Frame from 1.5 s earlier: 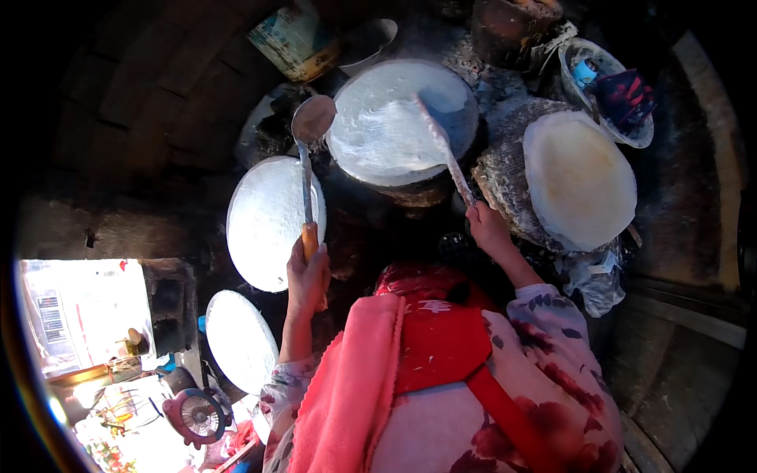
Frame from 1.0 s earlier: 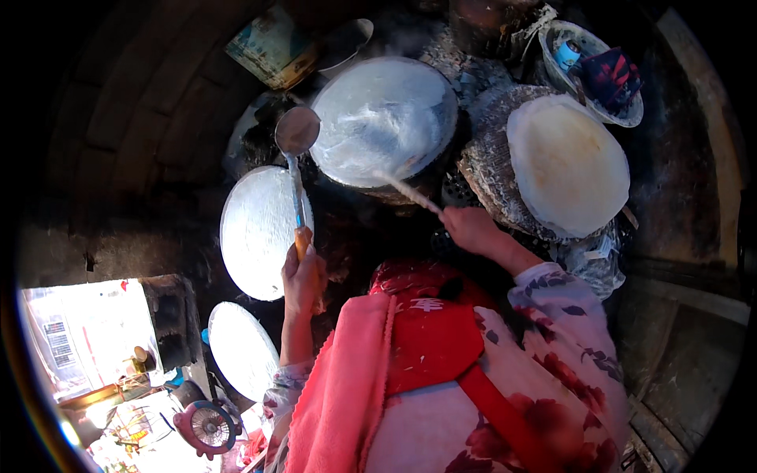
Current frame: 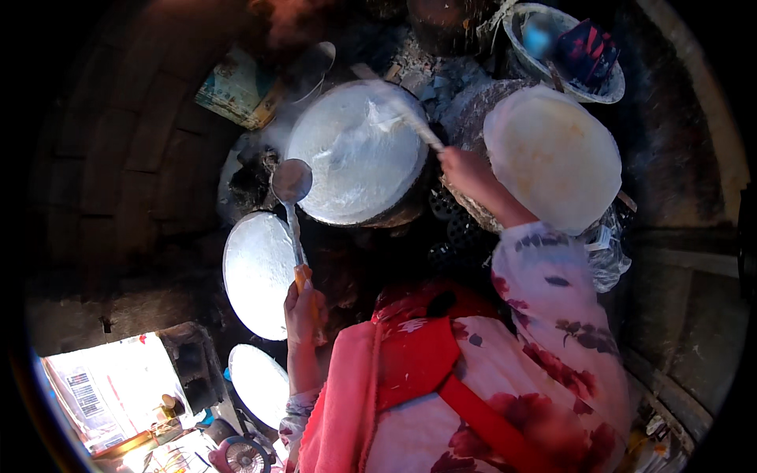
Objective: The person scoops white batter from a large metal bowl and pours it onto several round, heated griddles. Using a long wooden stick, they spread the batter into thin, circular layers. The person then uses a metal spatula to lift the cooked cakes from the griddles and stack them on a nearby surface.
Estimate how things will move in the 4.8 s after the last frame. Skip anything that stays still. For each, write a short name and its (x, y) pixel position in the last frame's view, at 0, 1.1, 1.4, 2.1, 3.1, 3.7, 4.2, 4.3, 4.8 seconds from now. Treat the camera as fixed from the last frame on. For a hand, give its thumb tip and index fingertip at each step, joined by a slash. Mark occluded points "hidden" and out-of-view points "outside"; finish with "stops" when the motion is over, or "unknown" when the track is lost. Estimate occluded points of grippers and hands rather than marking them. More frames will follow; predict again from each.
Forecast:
metal ladle with orange handle: (296, 239) (305, 217) (282, 229) (261, 361) outside outside outside outside outside
long flat metal spatula: (406, 115) (349, 183) (283, 184) (359, 173) (301, 353) (366, 445) (328, 410) (311, 403) outside
thin round white pancake: hidden hidden hidden (334, 464) (334, 464) (334, 464) outside outside outside
left hand: (306, 283)/(310, 273) (309, 244)/(320, 244) (278, 261)/(294, 252) (273, 396)/(279, 376) outside/(344, 468) outside outside outside outside
right hand: (440, 160)/(444, 162) (373, 226)/(381, 225) (351, 233)/(359, 230) (410, 202)/(422, 200) (351, 347)/(358, 336) (354, 417)/(348, 407) (326, 382)/(323, 370) (320, 378)/(321, 366) (372, 460)/(368, 460)

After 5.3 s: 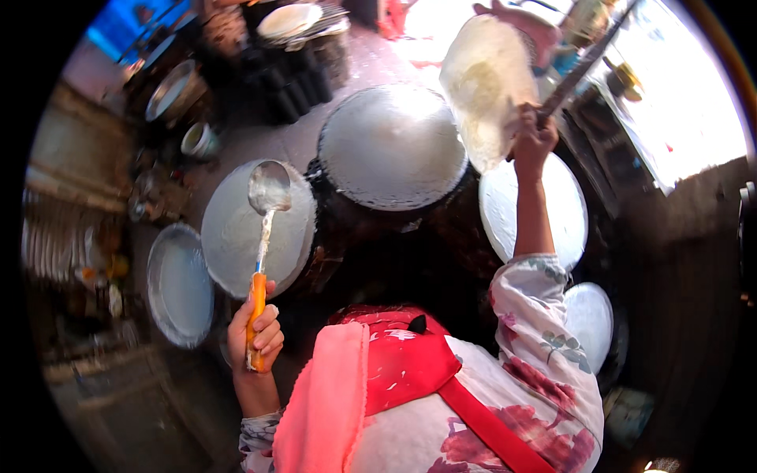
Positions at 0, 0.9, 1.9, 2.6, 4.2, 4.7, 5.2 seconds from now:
metal ladle with orange handle: (261, 254) (405, 319) (404, 384) (368, 192) (181, 315) (208, 296) (150, 300)
long flat metal spatula: (585, 63) outside outside (477, 273) (321, 180) (337, 198) (278, 174)
thin round white pancake: (487, 90) outside outside hidden hidden hidden hidden
left hand: (247, 297)/(271, 283) (363, 296)/(379, 320) (372, 372)/(387, 392) (334, 194)/(367, 217) (189, 329)/(197, 327) (212, 307)/(213, 309) (157, 320)/(157, 312)
right hand: (523, 108)/(521, 108) outside outside (447, 329)/(445, 337) (357, 241)/(353, 237) (365, 263)/(365, 257) (315, 239)/(314, 235)

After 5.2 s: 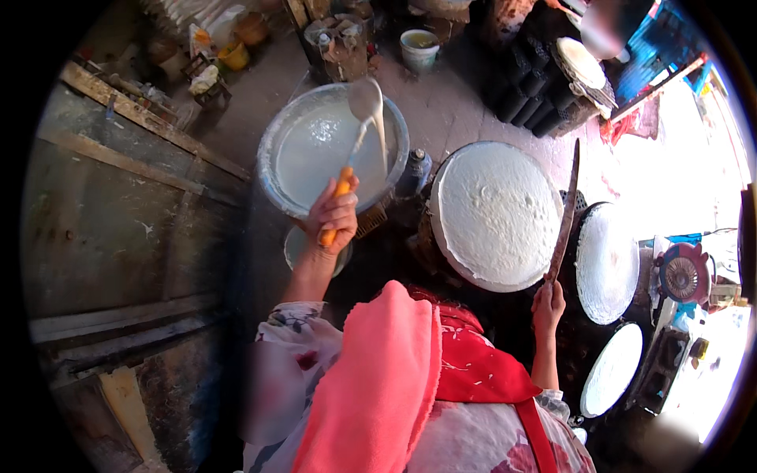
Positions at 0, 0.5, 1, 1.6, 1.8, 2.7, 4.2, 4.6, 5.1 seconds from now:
metal ladle with orange handle: (352, 156) (274, 147) (239, 92) (218, 113) (270, 151) (230, 105) (293, 69) (283, 106) (295, 95)
long flat metal spatula: (567, 215) (522, 187) (547, 206) (534, 207) (534, 211) (529, 201) (560, 234) (543, 216) (544, 209)
left hand: (331, 180)/(353, 179) (265, 172)/(284, 165) (236, 112)/(254, 117) (214, 123)/(233, 130) (261, 159)/(281, 161) (227, 126)/(247, 116) (275, 80)/(306, 80) (268, 111)/(296, 114) (309, 137)/(305, 144)
right hand: (546, 283)/(542, 276) (515, 261)/(509, 255) (537, 274)/(530, 269) (533, 269)/(526, 266) (536, 272)/(528, 270) (525, 266)/(518, 263) (543, 291)/(536, 287) (534, 277)/(526, 275) (534, 272)/(526, 268)

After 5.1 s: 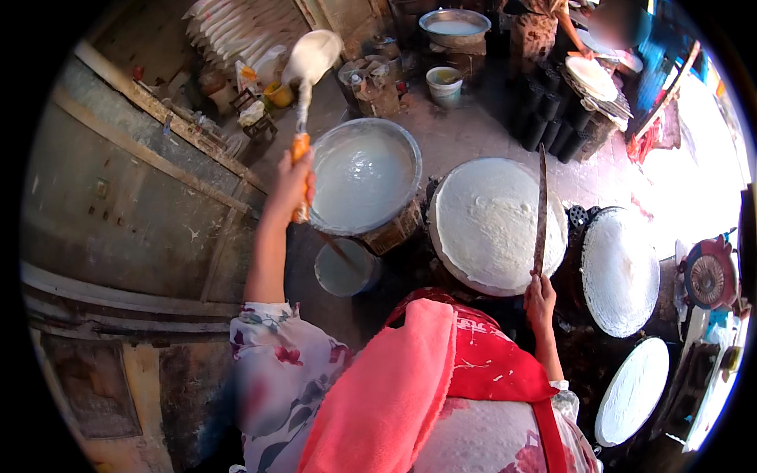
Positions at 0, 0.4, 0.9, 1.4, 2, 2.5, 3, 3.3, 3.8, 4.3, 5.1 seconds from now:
metal ladle with orange handle: (303, 121) (471, 131) (663, 255) (633, 288) (624, 235) (609, 222) (594, 230) (587, 232) (561, 235) (566, 240) (586, 258)
long flat metal spatula: (542, 213) (571, 242) (641, 319) (627, 326) (638, 301) (636, 288) (634, 261) (624, 255) (637, 262) (644, 250) (600, 330)
left hand: (313, 150)/(313, 157) (450, 150)/(463, 161) (649, 258)/(646, 268) (609, 298)/(621, 281) (600, 253)/(611, 232) (585, 245)/(594, 220) (569, 256)/(576, 229) (562, 263)/(566, 236) (540, 272)/(540, 249) (550, 275)/(545, 268) (550, 297)/(557, 270)
right hand: (536, 277)/(529, 274) (555, 296)/(550, 293) (610, 344)/(601, 345) (593, 346)/(593, 344) (613, 327)/(613, 324) (614, 319)/(611, 318) (619, 307)/(619, 306) (616, 308)/(615, 306) (630, 304)/(629, 302) (639, 296)/(638, 295) (576, 388)/(579, 382)

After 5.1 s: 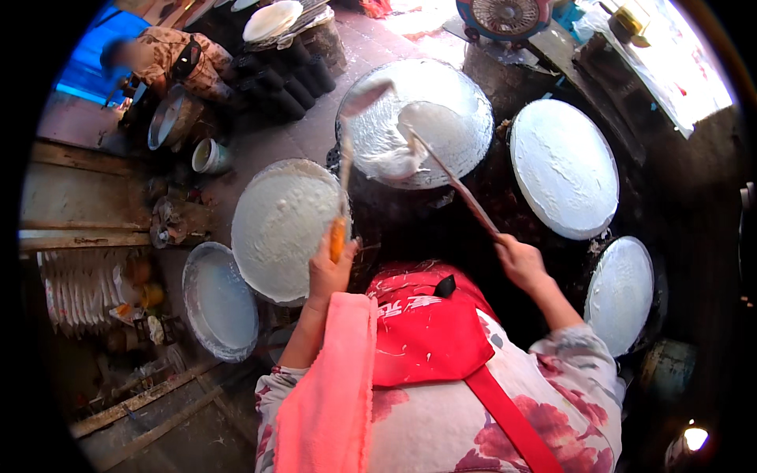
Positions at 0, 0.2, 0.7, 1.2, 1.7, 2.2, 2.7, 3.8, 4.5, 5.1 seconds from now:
metal ladle with orange handle: (344, 180) (329, 180) (322, 193) (330, 187) (341, 185) (350, 183) (341, 181) (312, 165) (219, 284) (222, 375)
long flat metal spatula: (455, 183) (389, 186) (458, 167) (425, 186) (465, 90) (423, 131) (472, 105) (456, 108) (444, 123) (306, 187)
left hand: (355, 245)/(337, 221) (336, 234)/(330, 215) (327, 236)/(330, 226) (329, 225)/(336, 215) (339, 226)/(346, 219) (343, 220)/(352, 215) (338, 215)/(345, 214) (298, 198)/(321, 186) (220, 314)/(233, 293) (230, 390)/(232, 376)
right hand: (497, 246)/(496, 237) (437, 233)/(439, 233) (475, 225)/(474, 232) (476, 225)/(479, 229) (479, 132)/(476, 139) (456, 183)/(456, 182) (490, 151)/(490, 153) (463, 152)/(463, 156) (463, 160)/(467, 165) (343, 241)/(349, 233)

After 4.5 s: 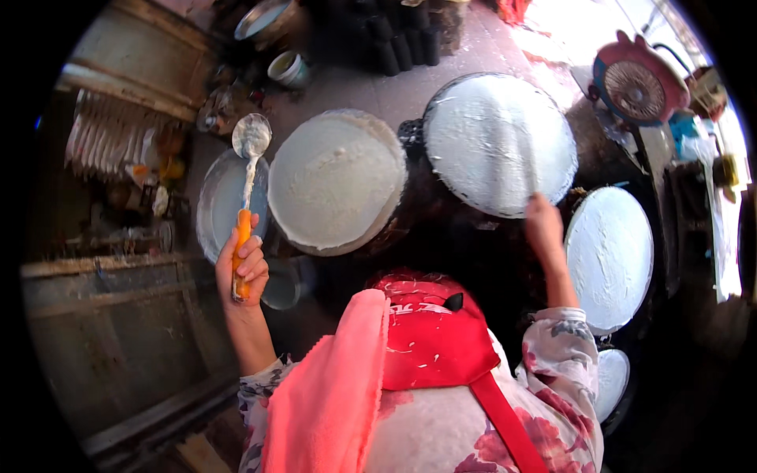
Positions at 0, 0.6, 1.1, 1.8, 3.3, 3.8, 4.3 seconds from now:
metal ladle with orange handle: (247, 201) (206, 279) (197, 286) (329, 261) (309, 325) (224, 230) (250, 246)
long flat metal spatula: (530, 160) (374, 148) (262, 158) (500, 465) (449, 408) (300, 284) (282, 258)
thin round white pancake: (336, 180) (336, 180) (328, 184) (392, 443) outside hidden hidden
left hand: (234, 231)/(256, 216) (206, 297)/(214, 285) (197, 305)/(204, 295) (284, 265)/(311, 271) (280, 329)/(300, 335) (225, 244)/(228, 244) (246, 259)/(252, 262)
right hand: (529, 203)/(530, 208) (383, 216)/(392, 211) (312, 205)/(318, 202) (424, 446)/(431, 439) (391, 430)/(392, 430) (320, 336)/(330, 339) (288, 293)/(293, 303)

